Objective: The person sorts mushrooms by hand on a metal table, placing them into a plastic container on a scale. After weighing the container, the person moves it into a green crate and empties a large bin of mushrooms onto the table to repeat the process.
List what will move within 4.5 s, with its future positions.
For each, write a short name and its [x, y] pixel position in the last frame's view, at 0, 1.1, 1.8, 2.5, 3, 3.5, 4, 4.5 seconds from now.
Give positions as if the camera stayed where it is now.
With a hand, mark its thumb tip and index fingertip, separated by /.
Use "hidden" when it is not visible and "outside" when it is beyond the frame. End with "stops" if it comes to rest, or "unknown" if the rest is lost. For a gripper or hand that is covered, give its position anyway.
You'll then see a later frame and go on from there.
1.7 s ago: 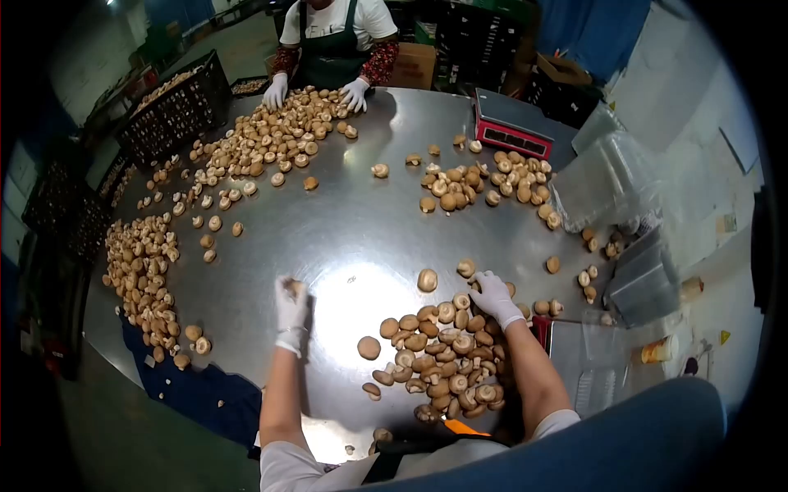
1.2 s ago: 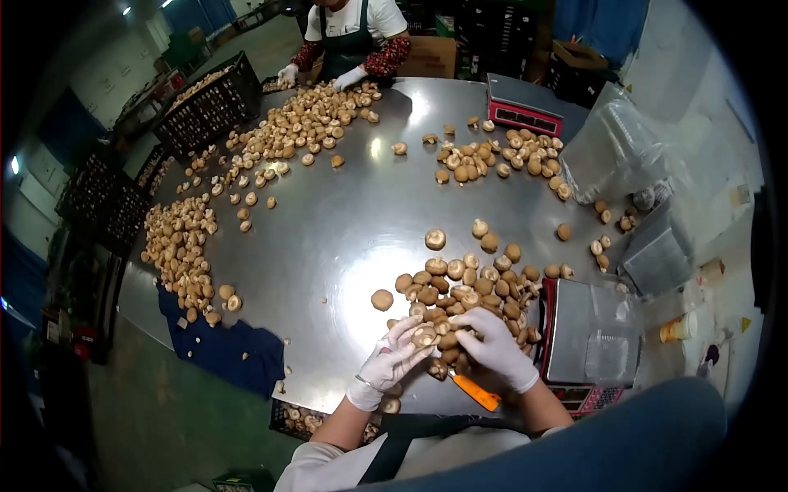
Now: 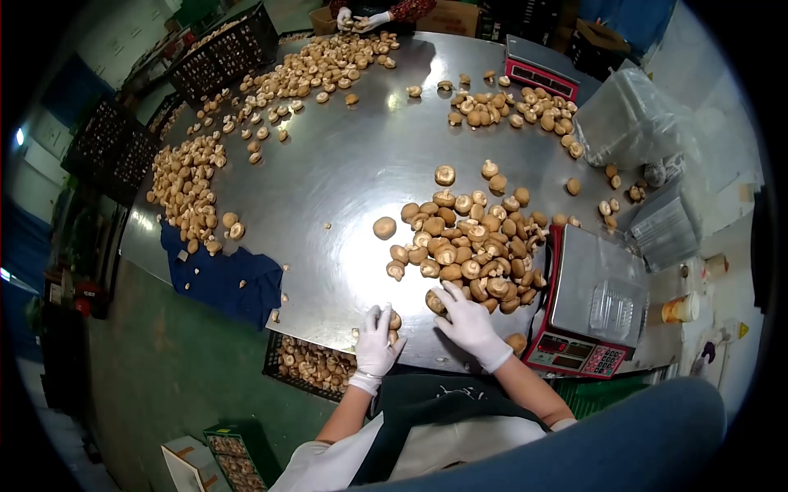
handful of brown mushrooms: hidden hidden [422, 249] [497, 257] [623, 301] [630, 309] [624, 314] [624, 314]
handful of brown mushrooms: hidden [328, 300] [383, 267] [383, 228] [514, 255] [624, 312] [609, 312] [609, 312]
left hand: [404, 341]/[389, 308] [330, 300]/[328, 285] [384, 269]/[382, 257] [397, 243]/[391, 217] [531, 270]/[535, 237] [620, 330]/[641, 306] [459, 264]/[474, 247] [407, 248]/[412, 241]
right hand: [439, 315]/[439, 295] [450, 286]/[450, 274] [422, 274]/[416, 254] [475, 266]/[482, 234] [628, 299]/[623, 282] [634, 321]/[640, 303] [526, 320]/[529, 298] [448, 303]/[441, 282]

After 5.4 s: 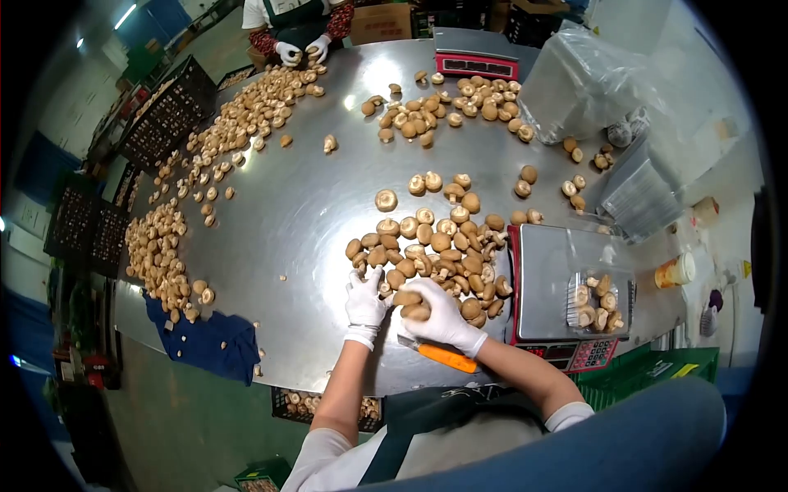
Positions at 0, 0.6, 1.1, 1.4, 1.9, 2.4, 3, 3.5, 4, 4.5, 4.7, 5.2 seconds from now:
large handful of brown mushrooms: [412, 305] [522, 297] [652, 313] [656, 330] [633, 328] [627, 325] [616, 296] [616, 297] [616, 297] hidden hidden hidden
few brown mushrooms: [363, 273] [390, 284] [597, 297] [609, 296] hidden hidden hidden hidden hidden hidden hidden hidden
round brown mushroom: hidden hidden hidden hidden hidden hidden [470, 340] [470, 340] [474, 338] [564, 291] hidden hidden
left hand: [397, 297]/[379, 268] [400, 289]/[385, 276] [593, 308]/[601, 281] [607, 320]/[619, 298] [635, 349]/[653, 325] [612, 351]/[620, 343] [438, 396]/[434, 394] [365, 441]/[359, 441] [494, 339]/[493, 331] [566, 296]/[589, 270] [575, 299]/[598, 275] [567, 318]/[574, 304]
right hand: [405, 318]/[403, 288] [552, 283]/[522, 281] [676, 318]/[660, 286] [678, 339]/[668, 308] [655, 328]/[640, 298] [652, 323]/[631, 301] [615, 303]/[620, 272] [641, 298]/[645, 276] [625, 312]/[634, 287] [620, 310]/[633, 287] [619, 316]/[627, 291] [619, 316]/[630, 304]

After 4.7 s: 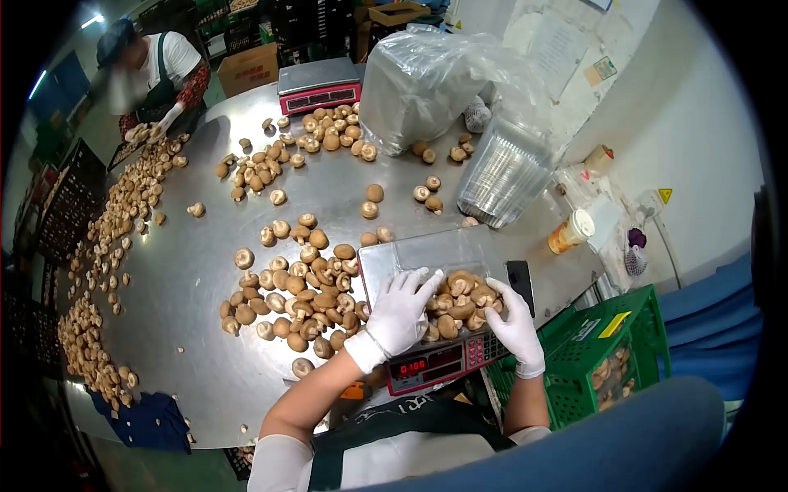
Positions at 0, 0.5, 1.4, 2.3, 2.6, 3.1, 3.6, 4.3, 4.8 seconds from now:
clear plastic clamshell container: [458, 305] [458, 305] [458, 305] [458, 305] [456, 296] [446, 307] [433, 311] stops
large brown mushroom: hidden [426, 319] [369, 333] hidden hidden hidden hidden hidden hidden
left hand: [423, 309]/[439, 279] [426, 327]/[431, 312] [377, 353]/[361, 323] [218, 425]/[187, 425] [384, 360]/[367, 330] [401, 340]/[400, 329] [398, 350]/[389, 344] [440, 322]/[440, 304] [416, 319]/[421, 301]
right hand: [489, 308]/[492, 281] [490, 308]/[498, 292] [472, 299]/[472, 273] [501, 260]/[499, 244] [480, 230]/[481, 223] [496, 318]/[497, 296] [483, 332]/[481, 327] [476, 306]/[471, 291] [467, 294]/[462, 286]

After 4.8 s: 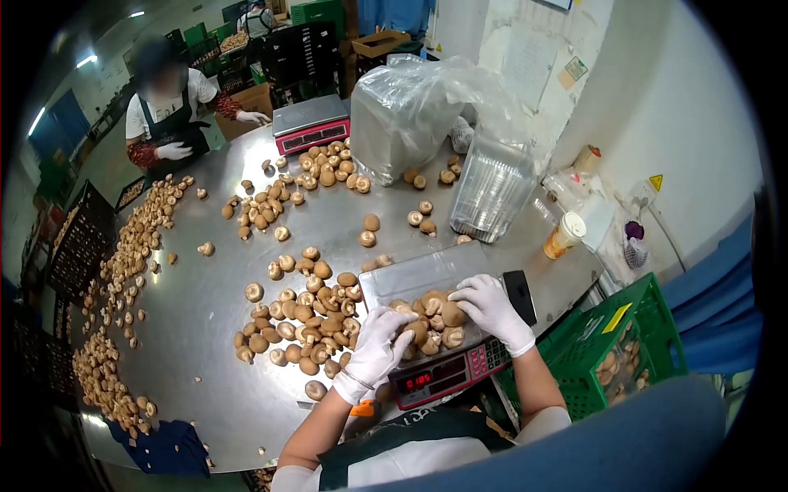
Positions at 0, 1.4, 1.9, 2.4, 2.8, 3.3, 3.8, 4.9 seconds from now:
clear plastic clamshell container: [431, 322] [420, 328] [423, 333] [434, 374] [639, 354] [651, 452] [650, 452] hidden
left hand: [412, 332]/[414, 315] [381, 356]/[382, 351] [383, 372]/[378, 357] [406, 370]/[404, 340] [452, 386]/[452, 345] [443, 348]/[435, 315] [398, 355]/[390, 329] [283, 379]/[268, 368]
right hand: [461, 306]/[455, 299] [469, 334]/[468, 315] [468, 358]/[472, 347] [482, 367]/[486, 337] [611, 368]/[612, 349] [651, 455]/[653, 457] [633, 320]/[637, 311] [511, 258]/[511, 253]

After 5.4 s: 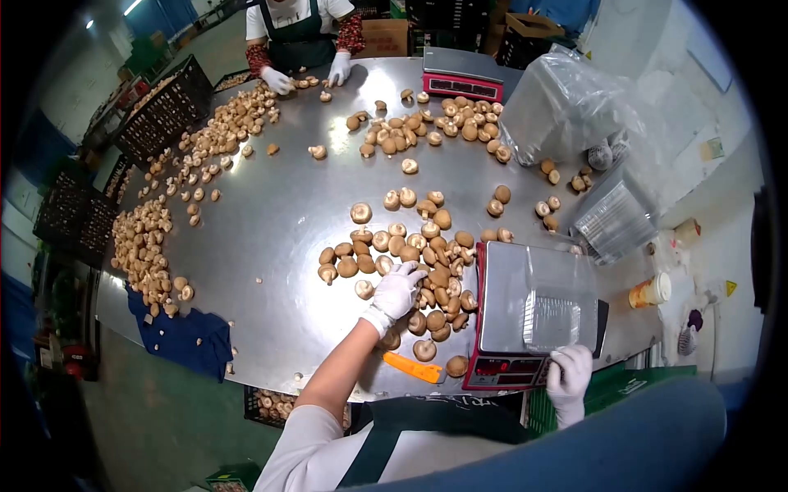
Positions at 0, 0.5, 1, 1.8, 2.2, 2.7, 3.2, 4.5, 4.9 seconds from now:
brown mushroom: [416, 273] [290, 360] [271, 408] hidden hidden hidden hidden hidden hidden
handful of brown mushrooms: [345, 261] [345, 261] [345, 261] [345, 261] [350, 258] [348, 257] [373, 298] [542, 316] [542, 316]
handful of brown mushrooms: hidden hidden [370, 304] [370, 304] [387, 296] [393, 295] [428, 313] [566, 309] [567, 312]
left hand: [417, 288]/[421, 268] [298, 361]/[300, 352] [242, 381]/[227, 368] [317, 290]/[306, 259] [369, 276]/[369, 243] [352, 268]/[351, 242] [345, 267]/[384, 272] [474, 322]/[471, 291] [384, 329]/[382, 315]
right hand: [554, 361]/[553, 356] [436, 296]/[430, 279] [326, 402]/[318, 389] [366, 334]/[364, 305] [379, 319]/[373, 289] [380, 316]/[379, 291] [446, 286]/[415, 287] [554, 324]/[556, 307] [422, 307]/[418, 291]

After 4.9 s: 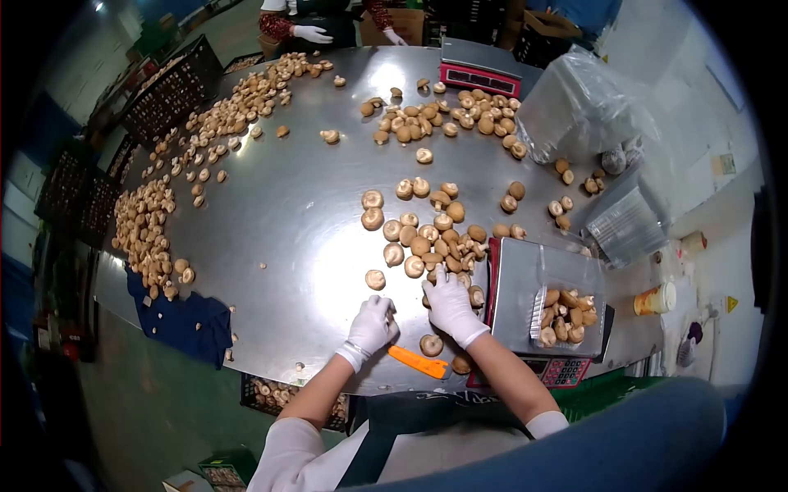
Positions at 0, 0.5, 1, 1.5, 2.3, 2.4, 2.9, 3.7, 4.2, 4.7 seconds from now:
few brown mushrooms: [443, 283] [439, 281] [543, 321] [587, 325] [571, 328] stops
few brown mushrooms: hidden [394, 252] [443, 267] [566, 314] [555, 318] [555, 318] [562, 314] [548, 310] stops
brown mushroom: hidden hidden hidden hidden [580, 322] [578, 323] [625, 309] [479, 383] hidden hidden
left hand: [391, 322]/[390, 307] [390, 266]/[401, 241] [453, 278]/[446, 245] [583, 331]/[587, 294] [551, 351]/[567, 329] [555, 346]/[569, 324] [564, 317]/[570, 300] [460, 268]/[465, 253] [348, 301]/[348, 284] [419, 317]/[421, 299]
right hand: [432, 301]/[428, 284] [429, 292]/[434, 280] [554, 327]/[541, 305] [576, 352]/[594, 321] [590, 314]/[583, 304] [585, 315]/[582, 306] [631, 304]/[623, 296] [488, 382]/[475, 367] [355, 403]/[345, 379] [443, 316]/[438, 297]

